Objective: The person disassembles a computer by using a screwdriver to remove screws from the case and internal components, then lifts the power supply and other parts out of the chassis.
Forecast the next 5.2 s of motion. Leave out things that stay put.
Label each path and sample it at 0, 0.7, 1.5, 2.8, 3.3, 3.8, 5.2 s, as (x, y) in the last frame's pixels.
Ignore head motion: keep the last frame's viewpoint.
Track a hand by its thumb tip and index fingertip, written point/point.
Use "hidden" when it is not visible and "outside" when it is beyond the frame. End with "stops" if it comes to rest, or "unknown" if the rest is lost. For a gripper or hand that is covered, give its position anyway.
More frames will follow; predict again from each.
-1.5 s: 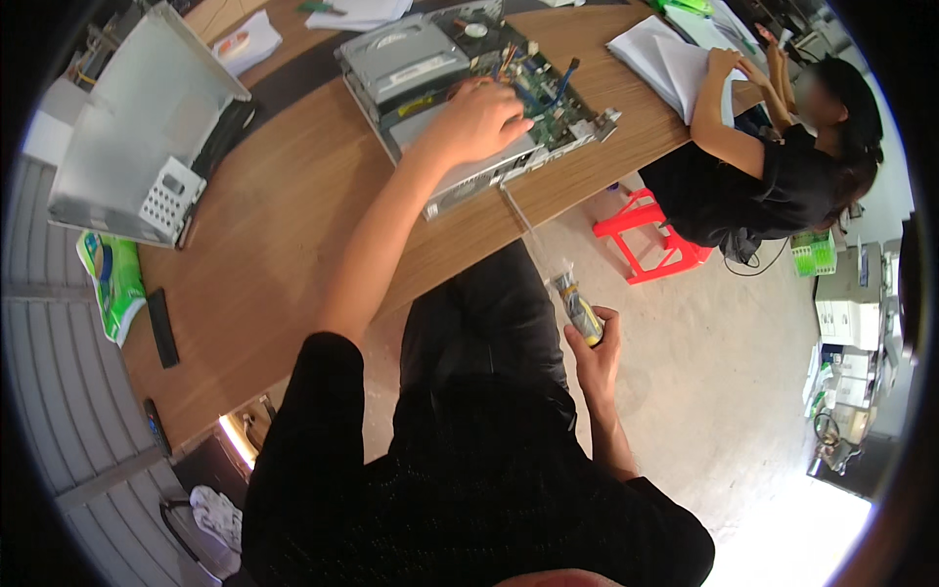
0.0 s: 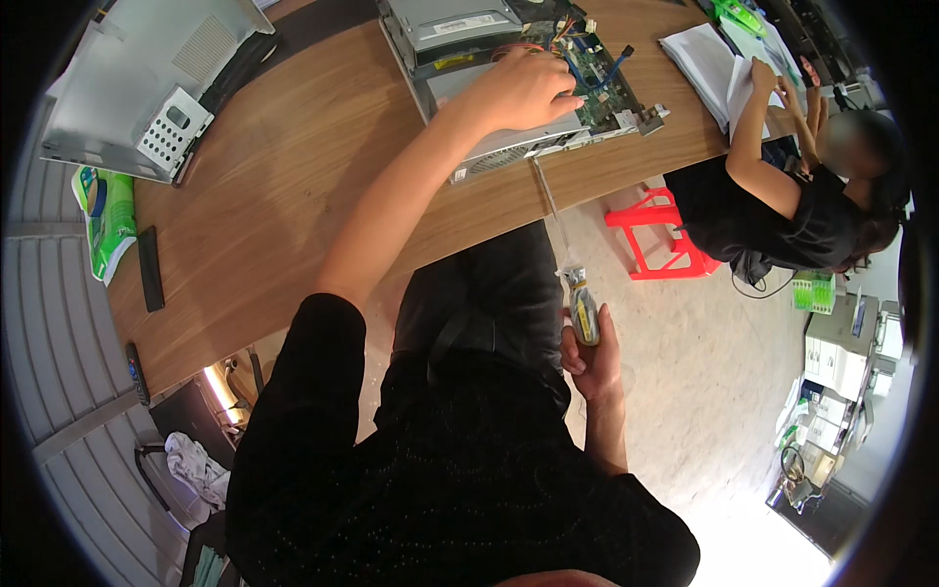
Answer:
long screwdriver with yellow-grey plastic-wrapped handle: (571, 266) (577, 260) (586, 252) (579, 261) (543, 292) (501, 281) (496, 290)
left hand: (579, 106)/(560, 96) (580, 108)/(559, 99) (585, 108)/(560, 100) (582, 105)/(562, 96) (416, 58)/(417, 37) (307, 190)/(301, 177) (411, 215)/(417, 208)
right hand: (597, 316)/(575, 311) (582, 317)/(604, 300) (624, 304)/(614, 295) (613, 298)/(578, 301) (542, 346)/(554, 324) (520, 329)/(525, 305) (524, 333)/(532, 300)

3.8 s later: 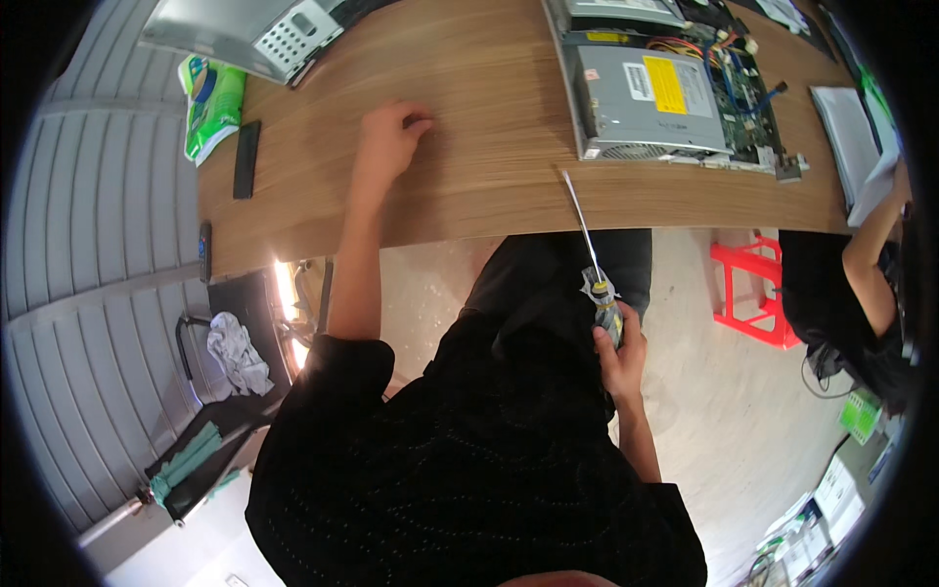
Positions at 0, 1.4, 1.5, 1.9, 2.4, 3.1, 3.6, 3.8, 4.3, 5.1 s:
long screwdriver with yellow-grey plastic-wrapped handle: (596, 274) (589, 281) (592, 282) (590, 281) (604, 305) (597, 285) stops
small silver screw: hidden (538, 180) (545, 180) (539, 178) (590, 193) (585, 167) (581, 159) stops
left hand: (427, 123)/(424, 108) (529, 179)/(537, 174) (534, 174)/(542, 172) (528, 168)/(538, 170) (582, 186)/(595, 185) (586, 174)/(578, 164) (584, 186)/(581, 176) (585, 187)/(581, 176) (585, 187)/(580, 176) (595, 274)/(610, 275)
right hand: (597, 328)/(610, 307) (600, 335)/(619, 305) (601, 337)/(621, 308) (599, 334)/(620, 303) (599, 363)/(621, 335) (599, 347)/(595, 329) (599, 341)/(599, 320) (597, 338)/(600, 314) (618, 332)/(589, 319) (623, 320)/(579, 320)

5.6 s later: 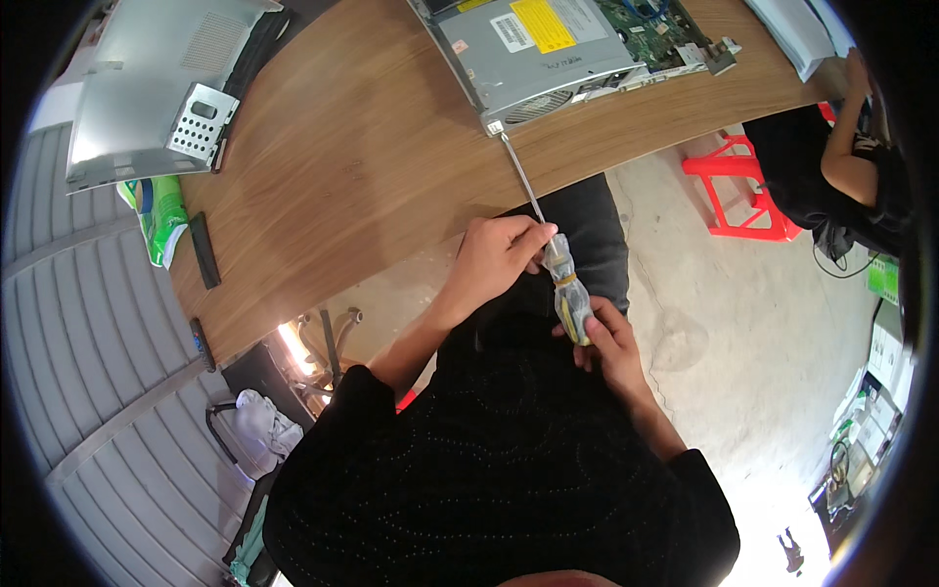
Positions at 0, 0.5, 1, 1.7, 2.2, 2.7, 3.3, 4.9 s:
long screwdriver with yellow-grey plastic-wrapped handle: (553, 249) (561, 243) (556, 252) (559, 246) (562, 244) (614, 246) (624, 252) (621, 257)
small silver screw: (500, 132) (500, 132) (503, 134) (498, 139) (499, 140) (544, 153) stops
left hand: (549, 231)/(546, 242) (485, 70)/(444, 30) (486, 73)/(447, 33) (480, 85)/(454, 39) (503, 153)/(457, 39) (545, 151)/(512, 56) (534, 186)/(527, 150) (600, 211)/(607, 213)
right hand: (583, 322)/(576, 302) (590, 316)/(584, 297) (589, 309)/(569, 300) (595, 307)/(581, 300) (597, 313)/(591, 300) (658, 299)/(645, 297) (671, 316)/(662, 298) (673, 330)/(636, 322)

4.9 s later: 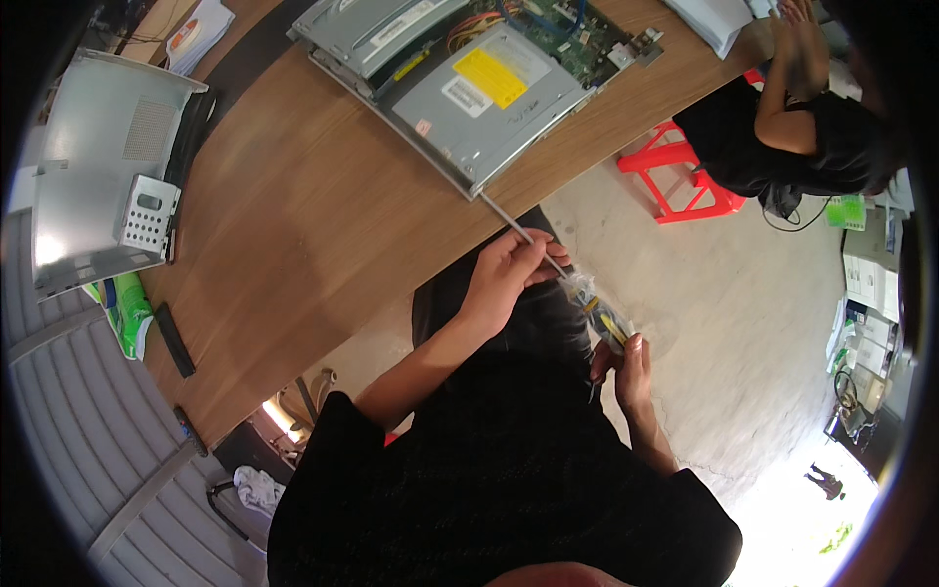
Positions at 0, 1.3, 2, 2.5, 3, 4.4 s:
long screwdriver with yellow-grey plastic-wrapped handle: (569, 280) (558, 274) (558, 280) (576, 278) (552, 282) (476, 310)
small silver screw: (480, 194) (485, 191) (488, 189) (501, 186) (488, 190) hidden
left hand: (540, 244)/(548, 243) (542, 247)/(546, 247) (537, 250)/(545, 248) (545, 243)/(564, 225) (531, 248)/(541, 237) (283, 273)/(277, 268)
right hand: (634, 336)/(598, 334) (591, 327)/(591, 322) (572, 324)/(580, 314) (591, 323)/(620, 301) (565, 331)/(577, 315) (509, 343)/(515, 313)

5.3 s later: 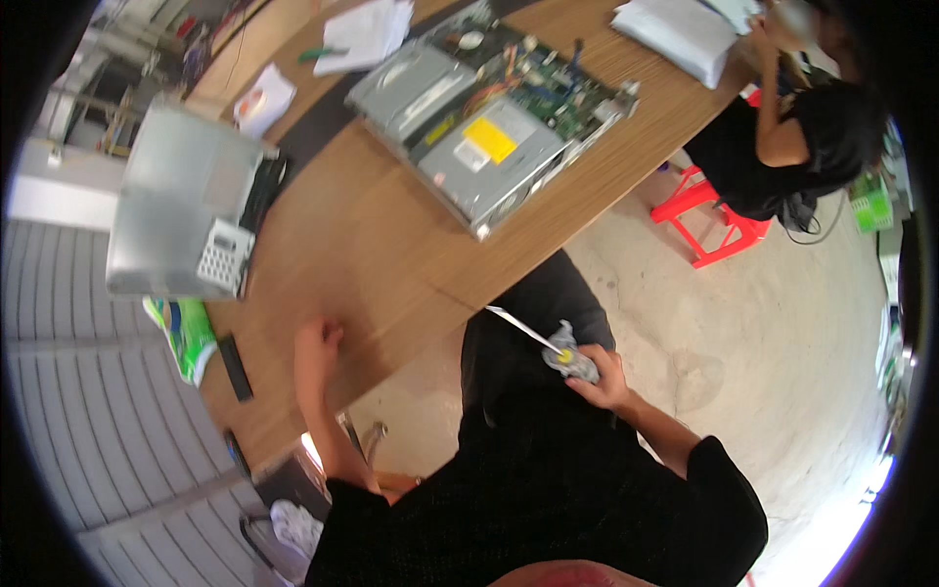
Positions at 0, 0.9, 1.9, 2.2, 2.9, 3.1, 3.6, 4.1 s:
long screwdriver with yellow-grey plastic-wrapped handle: (552, 348) hidden hidden hidden hidden (743, 348) (572, 371) (566, 359)
left hand: (338, 329)/(334, 326) (340, 301)/(343, 299) (519, 383)/(520, 375) (533, 352)/(530, 348) (597, 317)/(600, 317) (577, 293)/(577, 289) (532, 280)/(522, 266) (506, 290)/(498, 278)
right hand: (565, 383)/(573, 356) (851, 395)/(889, 334) (683, 422)/(694, 399) (731, 396)/(736, 371) (786, 346)/(782, 321) (688, 354)/(685, 338) (572, 398)/(579, 371) (570, 389)/(577, 363)

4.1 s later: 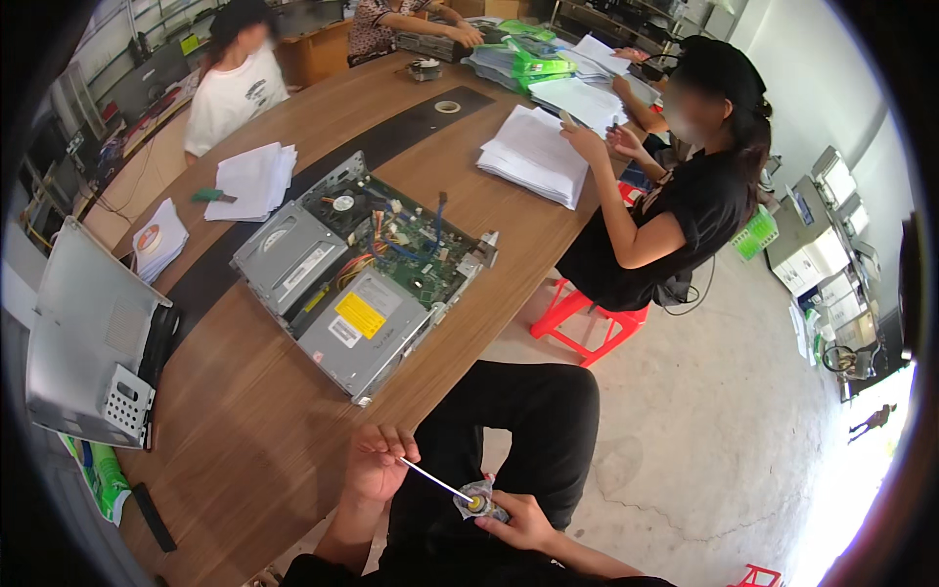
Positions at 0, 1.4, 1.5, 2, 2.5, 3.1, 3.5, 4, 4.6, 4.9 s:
long screwdriver with yellow-grey plastic-wrapped handle: (465, 499) (474, 486) (475, 484) (481, 484) (482, 481) (481, 483) (480, 484) (481, 486) (479, 484) (483, 477)
small silver screw: (401, 458) (401, 440) (401, 440) (401, 447) (404, 438) (403, 449) (404, 448) (413, 439) (426, 420) (423, 405)
left hand: (389, 458)/(379, 449) (396, 440)/(396, 436) (397, 440)/(396, 435) (396, 445)/(396, 444) (401, 444)/(401, 439) (398, 447)/(398, 443) (400, 445)/(400, 442) (409, 432)/(412, 431) (420, 415)/(433, 415) (434, 425)/(437, 415)
right hand: (477, 523)/(477, 499) (486, 507)/(493, 487) (489, 507)/(496, 486) (497, 502)/(506, 483) (497, 503)/(502, 481) (500, 501)/(506, 475) (499, 503)/(504, 475) (493, 509)/(499, 485) stops

